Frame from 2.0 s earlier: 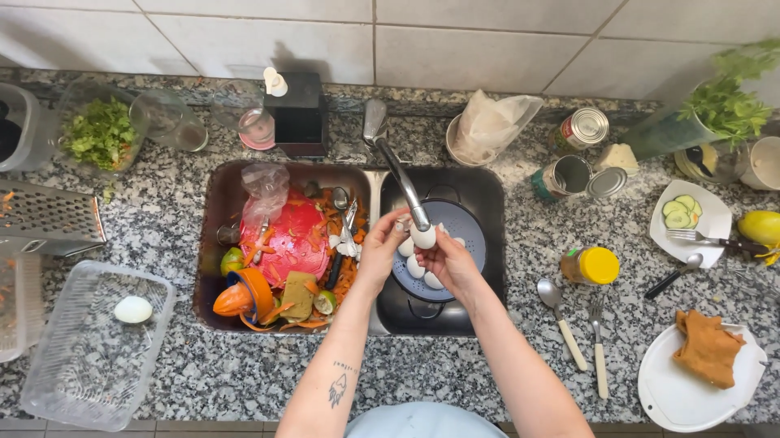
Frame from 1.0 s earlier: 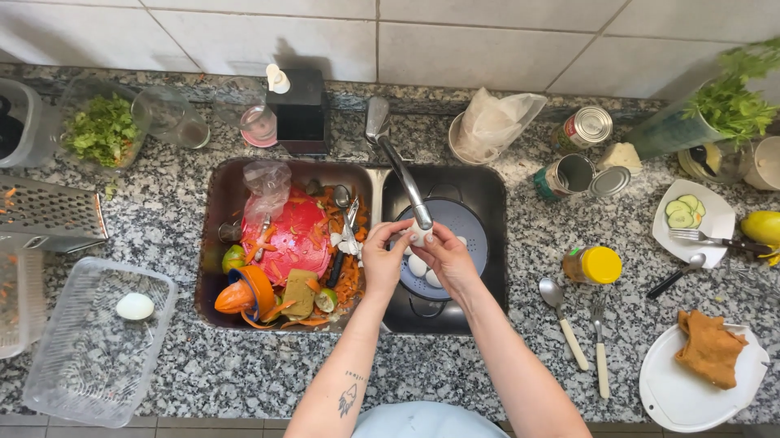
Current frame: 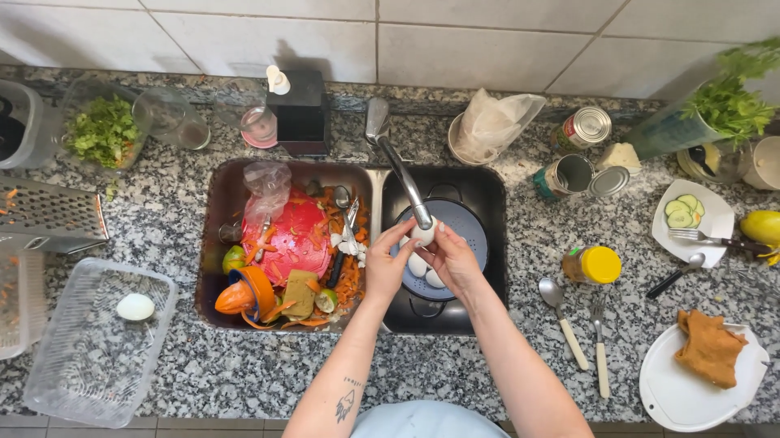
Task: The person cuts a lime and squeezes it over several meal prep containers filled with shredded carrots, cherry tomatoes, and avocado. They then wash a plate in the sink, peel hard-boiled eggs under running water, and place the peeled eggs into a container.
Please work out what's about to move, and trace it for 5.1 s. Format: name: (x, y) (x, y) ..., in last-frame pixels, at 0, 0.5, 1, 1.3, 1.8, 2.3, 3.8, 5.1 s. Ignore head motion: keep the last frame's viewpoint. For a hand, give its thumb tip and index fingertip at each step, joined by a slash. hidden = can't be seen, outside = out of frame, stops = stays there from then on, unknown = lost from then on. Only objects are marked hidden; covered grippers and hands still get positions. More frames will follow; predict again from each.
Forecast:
right hand: (436, 227)/(424, 218) (431, 227)/(421, 216) (425, 231)/(422, 215) (424, 232)/(423, 214) (423, 230)/(423, 214) (425, 225)/(421, 214) (429, 235)/(431, 220) (418, 259)/(425, 214)

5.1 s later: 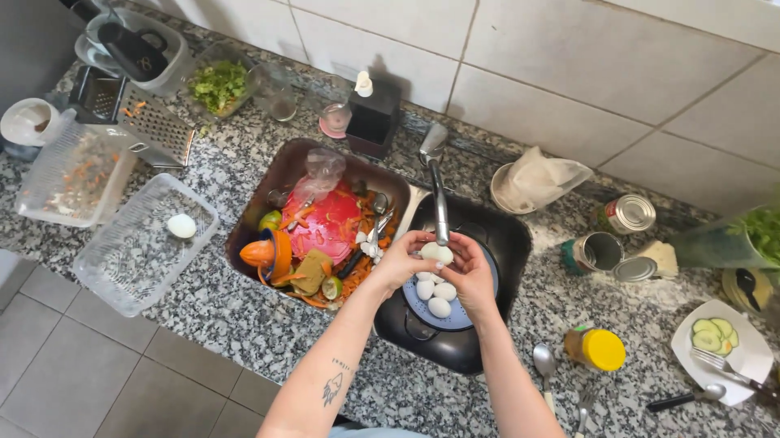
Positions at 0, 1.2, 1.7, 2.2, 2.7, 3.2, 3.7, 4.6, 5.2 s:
white hard-boiled egg: (436, 253) (158, 203) (175, 204) stops
white hard-boiled egg: hidden hidden (442, 305) (521, 288) (453, 261) (435, 246) (441, 251) (441, 253) (440, 259)
left hand: (443, 265)/(434, 234) (173, 211)/(152, 197) (178, 209)/(152, 190) (381, 281)/(385, 268) (449, 259)/(448, 253) (429, 251)/(433, 230) (435, 245)/(444, 234) (435, 248)/(438, 237) (431, 253)/(438, 240)
right hand: (429, 270)/(449, 233) (461, 298)/(462, 286) (436, 311)/(455, 300) (510, 299)/(523, 278) (444, 270)/(462, 243) (438, 249)/(445, 237) (445, 251)/(452, 240) (448, 253)/(450, 241) (457, 252)/(441, 248)

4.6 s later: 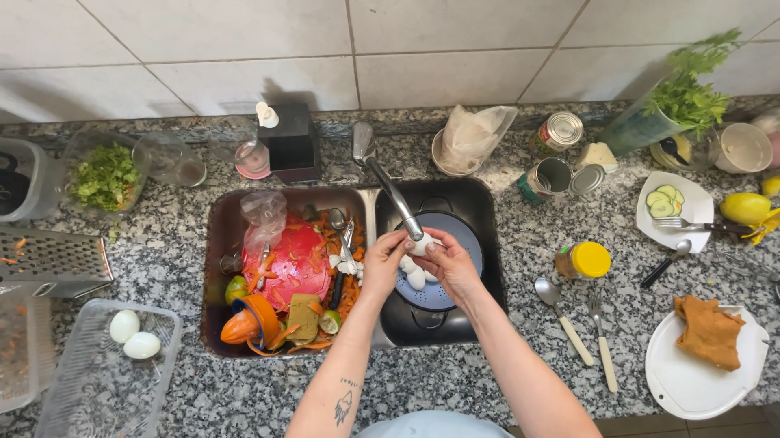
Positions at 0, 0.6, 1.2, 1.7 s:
white hard-boiled egg: (420, 245) (421, 250) (430, 267) (434, 295)
left hand: (413, 242)/(410, 230) (412, 249)/(412, 234) (429, 276)/(425, 269) (423, 303)/(422, 303)
right hand: (427, 242)/(423, 229) (433, 236)/(417, 238) (442, 245)/(421, 246) (441, 270)/(420, 275)

